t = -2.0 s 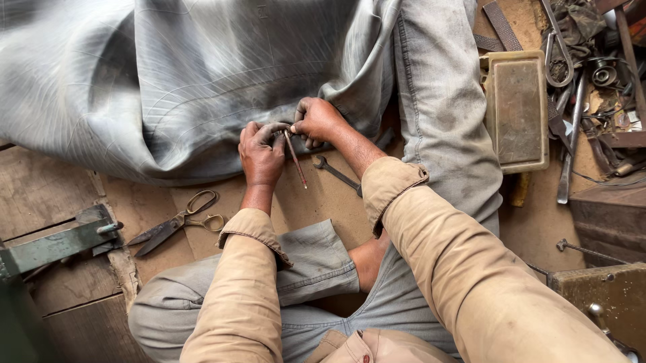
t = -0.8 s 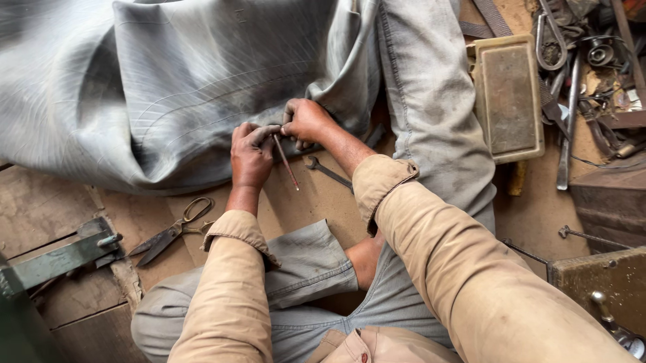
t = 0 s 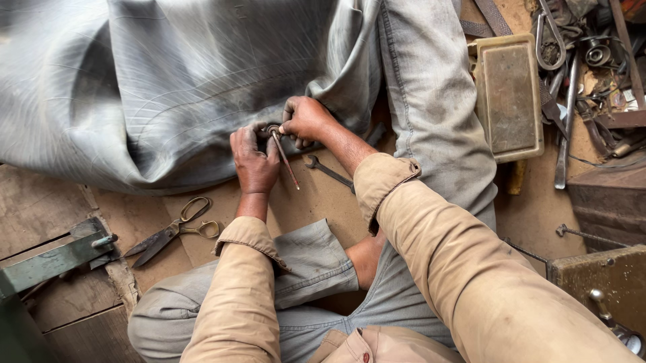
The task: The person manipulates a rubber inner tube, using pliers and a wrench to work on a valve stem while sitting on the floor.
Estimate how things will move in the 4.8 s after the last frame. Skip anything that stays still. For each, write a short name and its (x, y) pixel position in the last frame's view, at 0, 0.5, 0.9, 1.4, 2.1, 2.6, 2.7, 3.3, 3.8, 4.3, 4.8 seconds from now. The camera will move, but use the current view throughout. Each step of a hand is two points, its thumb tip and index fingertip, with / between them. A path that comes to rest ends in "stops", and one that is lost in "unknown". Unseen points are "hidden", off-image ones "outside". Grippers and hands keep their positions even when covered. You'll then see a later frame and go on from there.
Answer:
gray rubber inner tube with valve stem: (214, 86) (214, 87) (214, 83) (209, 87) (212, 93) (210, 99) (207, 99) (208, 106) stops
left hand: (274, 136)/(265, 126) (272, 136)/(274, 125) (274, 136)/(272, 126) (272, 133)/(254, 127) (274, 136)/(253, 125) (270, 134)/(250, 123) (274, 135)/(251, 124) (272, 132)/(249, 123) (262, 134)/(249, 122) stops

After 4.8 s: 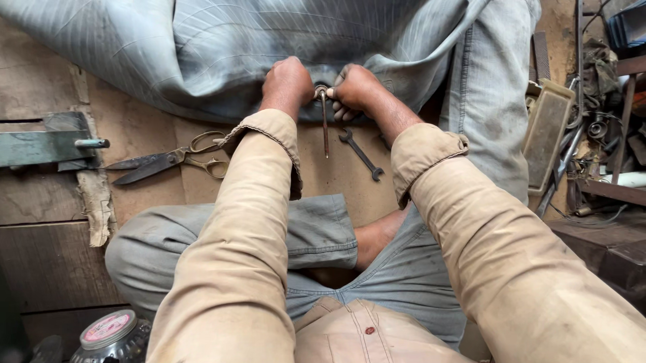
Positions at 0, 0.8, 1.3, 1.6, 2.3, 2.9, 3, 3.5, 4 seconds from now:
gray rubber inner tube with valve stem: (262, 42) (265, 42) (267, 33) stops
left hand: (311, 90)/(297, 77) (321, 87)/(313, 81) (317, 88)/(306, 77) (318, 89)/(304, 76) (321, 90)/(306, 77) (319, 92)/(304, 78) (319, 92)/(304, 77) (324, 89)/(306, 76) (318, 90)/(305, 76)
right hand: (329, 90)/(337, 90) (329, 88)/(334, 81) (329, 91)/(327, 81) (330, 97)/(326, 82) (327, 92)/(325, 82) (326, 95)/(324, 85) (327, 99)/(327, 88) (332, 93)/(334, 81) (328, 92)/(324, 83)

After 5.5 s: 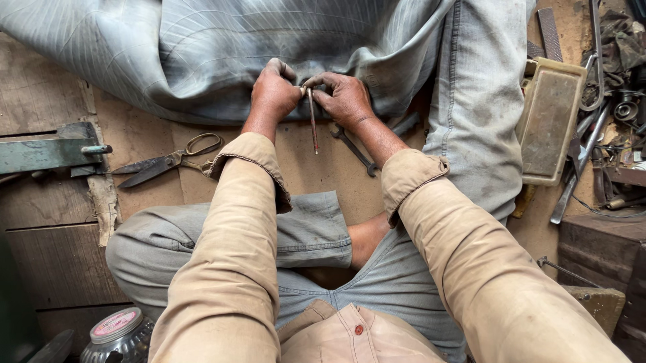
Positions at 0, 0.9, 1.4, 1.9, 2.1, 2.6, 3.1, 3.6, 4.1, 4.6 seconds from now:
gray rubber inner tube with valve stem: (250, 41) (249, 42) (249, 43) (248, 39) (249, 38) (253, 38) (250, 26) (248, 21) (249, 22) (245, 37)
small open-ended wrench: (354, 150) (354, 150) (354, 150) (354, 150) (354, 150) (354, 150) (352, 147) (350, 143) (348, 140) (346, 137)
left hand: (304, 90)/(290, 78) (306, 91)/(290, 79) (303, 91)/(290, 79) (303, 91)/(290, 80) (306, 92)/(291, 79) (298, 93)/(293, 80) (309, 102)/(292, 77) (307, 96)/(290, 79) (313, 112)/(314, 113) (314, 101)/(324, 107)
right hand: (311, 93)/(308, 87) (310, 94)/(307, 84) (311, 93)/(310, 84) (313, 94)/(307, 82) (312, 95)/(310, 86) (314, 93)/(309, 83) (314, 91)/(309, 80) (314, 92)/(311, 77) (353, 147)/(361, 131) (350, 136)/(353, 136)

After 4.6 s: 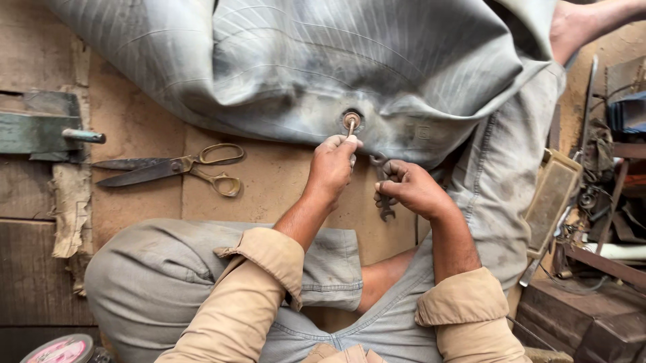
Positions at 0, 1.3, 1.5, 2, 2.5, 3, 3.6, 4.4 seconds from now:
gray rubber inner tube with valve stem: (301, 52) (306, 47) (309, 49) (307, 51) (305, 51) (307, 51) (306, 48) (323, 45)
small open-ended wrench: (384, 188) (392, 124) (384, 168) (412, 140) (367, 106) (373, 102) (384, 171) (451, 168)
left hand: (353, 139)/(360, 148) (364, 145)/(369, 161) (367, 145)/(371, 160) (364, 142)/(370, 156) (365, 141)/(366, 161) (365, 142)/(367, 162) (361, 141)/(363, 153) (364, 120)/(371, 117)
right hand: (379, 184)/(379, 183) (391, 117)/(401, 109) (383, 146)/(383, 148) (413, 141)/(411, 130) (384, 87)/(379, 97) (389, 97)/(382, 96) (388, 163)/(385, 169) (456, 169)/(452, 160)

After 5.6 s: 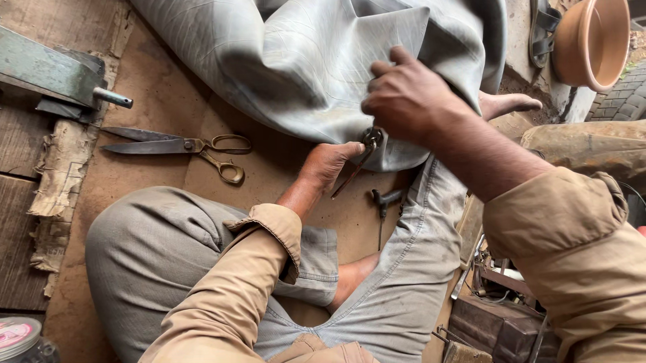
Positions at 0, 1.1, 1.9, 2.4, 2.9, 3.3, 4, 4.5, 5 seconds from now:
gray rubber inner tube with valve stem: (318, 63) (321, 74) (321, 73) (323, 76) (332, 74) (325, 75) stops
small open-ended wrench: (380, 123) (378, 188) (372, 133) (387, 142) (356, 179) (407, 178) (370, 137) (381, 143) (378, 150)
left hand: (361, 147)/(362, 151) (352, 151)/(357, 149) (351, 136)/(363, 142) (349, 136)/(361, 146) (350, 134)/(361, 147) (346, 136)/(355, 145) (348, 135)/(356, 142) (350, 142)/(355, 148) (347, 143)/(353, 150)
right hand: (385, 120)/(387, 119) (381, 184)/(372, 197) (373, 132)/(381, 121) (383, 144)/(407, 134) (365, 175)/(350, 189) (401, 172)/(405, 182) (373, 129)/(386, 118) (372, 150)/(401, 140) (371, 152)/(396, 146)

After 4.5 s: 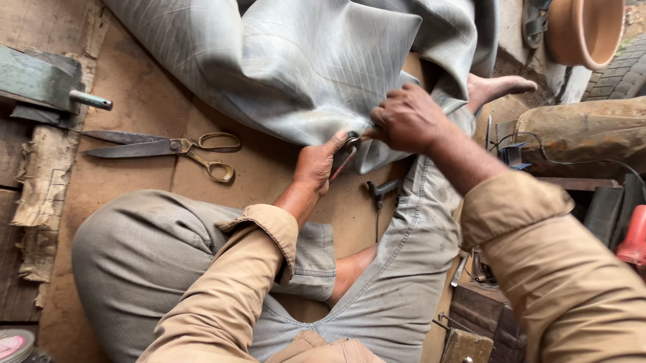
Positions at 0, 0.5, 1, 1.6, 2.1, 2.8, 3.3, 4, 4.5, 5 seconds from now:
gray rubber inner tube with valve stem: (308, 66) (309, 67) (307, 68) (318, 63) (368, 69) (357, 80) (315, 71) (307, 74) stops
small open-ended wrench: (373, 132) (372, 139) (343, 170) (353, 191) (364, 187) (352, 191) (342, 207) (359, 173) (346, 178) (331, 178)
left hand: (343, 133)/(348, 139) (340, 134)/(347, 141) (335, 133)/(340, 141) (330, 165)/(325, 173) (356, 132)/(364, 129) (334, 172)/(338, 174) (326, 171)/(330, 172) (329, 162)/(329, 171) (338, 167)/(338, 183) (337, 167)/(339, 182)
right hand: (365, 140)/(394, 128) (364, 142)/(389, 134) (345, 166)/(332, 185) (354, 191)/(346, 200) (363, 181)/(356, 193) (349, 187)/(340, 188) (339, 210)/(335, 216) (359, 176)/(364, 177) (350, 175)/(344, 193) (338, 181)/(326, 186)

